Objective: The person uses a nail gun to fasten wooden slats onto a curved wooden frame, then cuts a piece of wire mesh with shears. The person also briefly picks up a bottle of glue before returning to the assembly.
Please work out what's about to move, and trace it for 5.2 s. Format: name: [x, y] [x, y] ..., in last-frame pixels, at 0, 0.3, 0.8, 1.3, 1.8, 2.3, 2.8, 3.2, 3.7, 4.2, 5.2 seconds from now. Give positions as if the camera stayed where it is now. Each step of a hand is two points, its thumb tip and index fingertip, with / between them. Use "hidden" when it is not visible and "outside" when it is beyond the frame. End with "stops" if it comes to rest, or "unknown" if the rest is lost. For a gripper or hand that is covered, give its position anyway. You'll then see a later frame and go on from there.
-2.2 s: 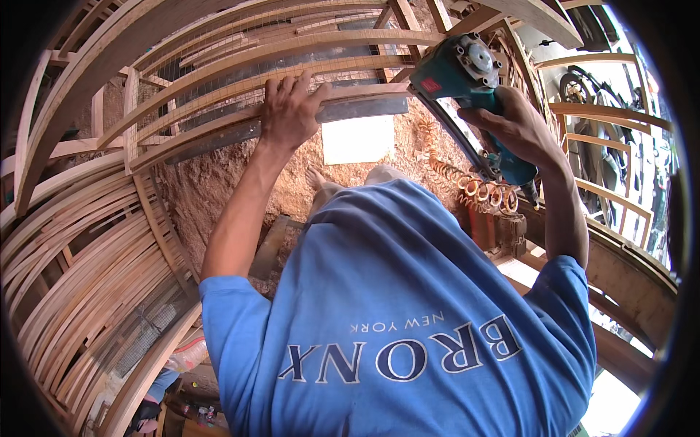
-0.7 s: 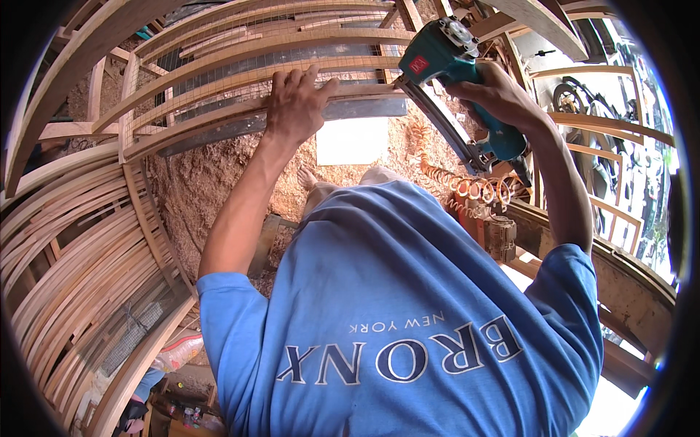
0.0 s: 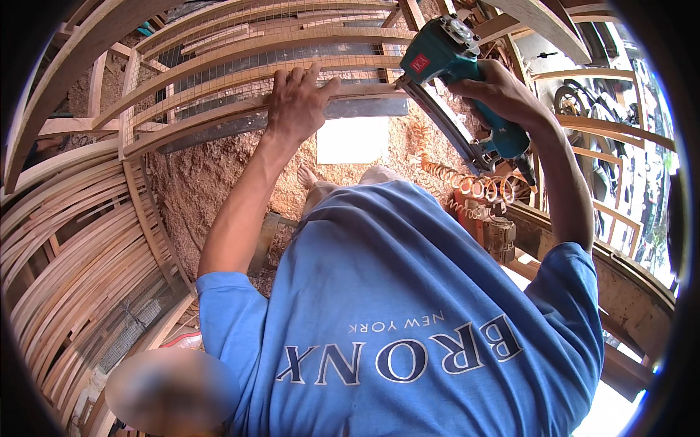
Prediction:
teal pneumatic nail gun: [455, 78] [455, 79] [498, 102] [450, 171] [432, 176] [410, 171] [399, 179] [400, 179] [395, 184] [386, 189] [380, 185]
left hand: [314, 93]/[334, 81] [312, 90]/[336, 79] [312, 90]/[335, 79] [313, 97]/[331, 78] [277, 118]/[274, 83] [280, 115]/[283, 82] [277, 112]/[287, 81] [283, 111]/[281, 92] [276, 111]/[276, 92] [326, 106]/[324, 84] [283, 70]/[265, 57]
right hand: [454, 84]/[467, 88] [454, 85]/[466, 89] [500, 120]/[497, 129] [446, 182]/[452, 176] [430, 191]/[435, 185] [407, 192]/[413, 181] [401, 199]/[407, 187] [399, 199]/[408, 188] [400, 205]/[404, 191] [393, 209]/[401, 195] [388, 203]/[393, 192]

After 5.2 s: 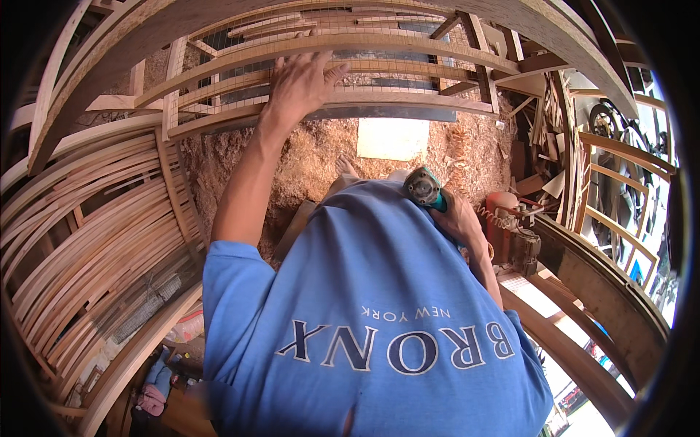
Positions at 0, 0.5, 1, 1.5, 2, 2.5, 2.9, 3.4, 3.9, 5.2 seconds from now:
teal pneumatic nail gun: [427, 190] [471, 179] [475, 175] [458, 182] [439, 182] [431, 186] [433, 188] [452, 189] [463, 195] [486, 171]
left hand: [346, 68]/[325, 50] [348, 113]/[349, 89] [343, 109]/[332, 82] [268, 115]/[252, 92] [260, 118]/[252, 95] [260, 115]/[251, 99] [266, 117]/[246, 96] [292, 121]/[274, 88] [375, 108]/[370, 77] [381, 110]/[378, 79]
right hand: [433, 209]/[438, 198] [469, 193]/[475, 187] [472, 193]/[480, 187] [453, 198]/[468, 192] [433, 201]/[454, 195] [427, 206]/[448, 200] [427, 209]/[447, 203] [443, 206]/[458, 198] [456, 210]/[468, 205] [483, 189]/[491, 181]

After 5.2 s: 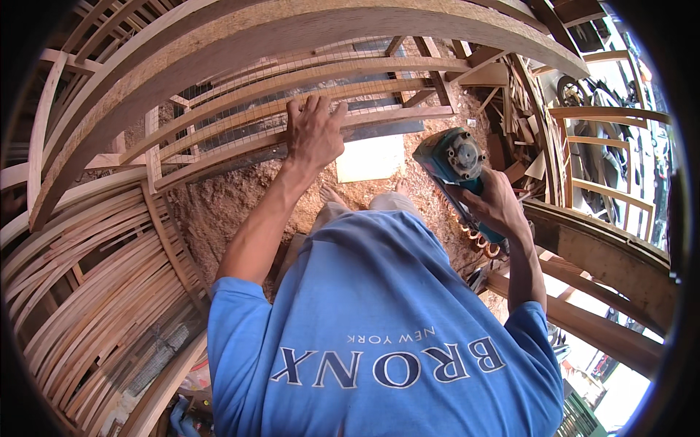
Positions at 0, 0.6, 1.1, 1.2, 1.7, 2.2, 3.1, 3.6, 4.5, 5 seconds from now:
teal pneumatic nail gun: [456, 172] [465, 109] [449, 107] [441, 103] [429, 99] [428, 99] [426, 94] [426, 95] [471, 159] [518, 219]
left hand: [348, 135]/[341, 106] [350, 132]/[344, 106] [342, 126]/[346, 106] [342, 126]/[345, 105] [339, 126]/[347, 106] [338, 126]/[346, 106] [344, 129]/[346, 106] [344, 130]/[347, 108] [346, 136]/[347, 102] [485, 208]/[510, 174]
right hand: [455, 189]/[463, 179] [454, 127]/[463, 131] [438, 128]/[453, 131] [431, 125]/[447, 129] [422, 118]/[435, 120] [422, 119]/[435, 122] [420, 111]/[431, 113] [421, 112]/[433, 118] [476, 186]/[477, 174] [539, 226]/[533, 223]

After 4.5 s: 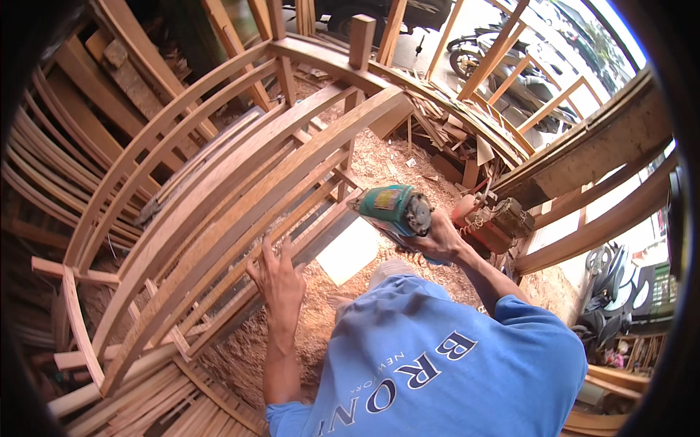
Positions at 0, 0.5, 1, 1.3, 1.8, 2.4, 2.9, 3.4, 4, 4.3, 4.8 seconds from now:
teal pneumatic nail gun: [398, 214] [478, 217] [522, 235] [511, 249] [493, 378] [451, 394] [431, 390] [472, 398] [472, 398] hidden hidden
left hand: [299, 263]/[284, 240] [441, 236]/[440, 196] [474, 221]/[467, 208] [473, 209]/[464, 199] [430, 182]/[422, 180] [468, 190]/[464, 189] [498, 219]/[495, 217] [555, 319]/[553, 321] [509, 391]/[509, 387] [470, 421]/[471, 416] [445, 422]/[447, 418]
right hand: [403, 237]/[401, 227] [492, 211]/[486, 213] [538, 233]/[530, 237] [537, 242]/[532, 241] [507, 380]/[502, 377] [461, 404]/[459, 400] [441, 397]/[429, 395] [491, 410]/[491, 416] [465, 416]/[463, 413] [443, 405]/[444, 403] [422, 399]/[419, 393]

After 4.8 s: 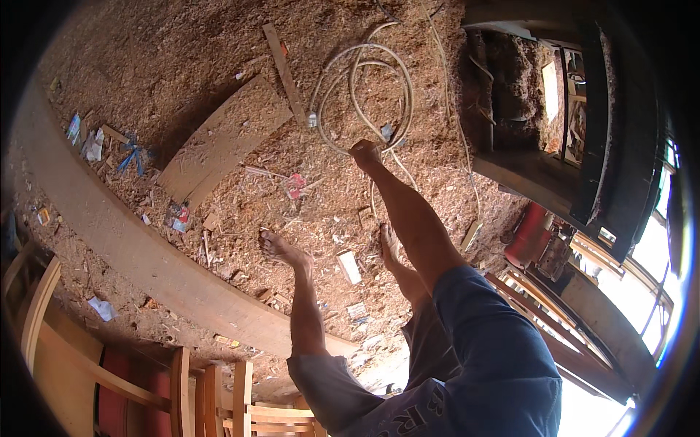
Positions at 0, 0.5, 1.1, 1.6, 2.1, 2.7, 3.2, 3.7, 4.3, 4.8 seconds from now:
left hand: [268, 231]/[273, 234] [268, 235]/[271, 235] [193, 323]/[194, 319] unknown
right hand: [345, 153]/[356, 147] [371, 124]/[369, 128] [392, 193]/[391, 184] unknown

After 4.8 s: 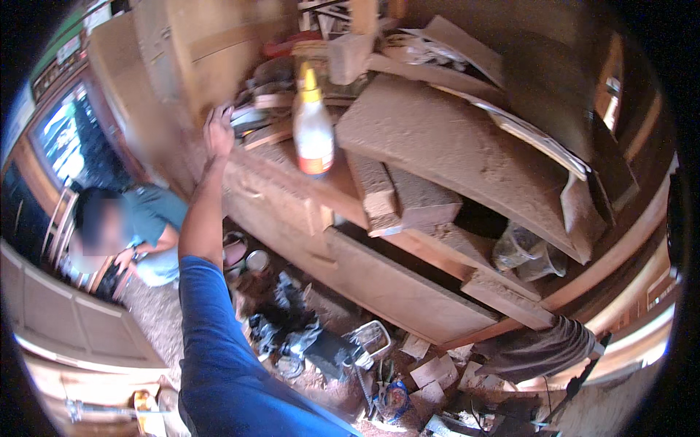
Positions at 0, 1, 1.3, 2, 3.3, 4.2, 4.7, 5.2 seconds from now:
strip of nails: [227, 113] outside outside hidden hidden hidden hidden hidden
left hand: [227, 111]/[225, 105] outside outside unknown
right hand: [427, 383]/[424, 381] outside unknown

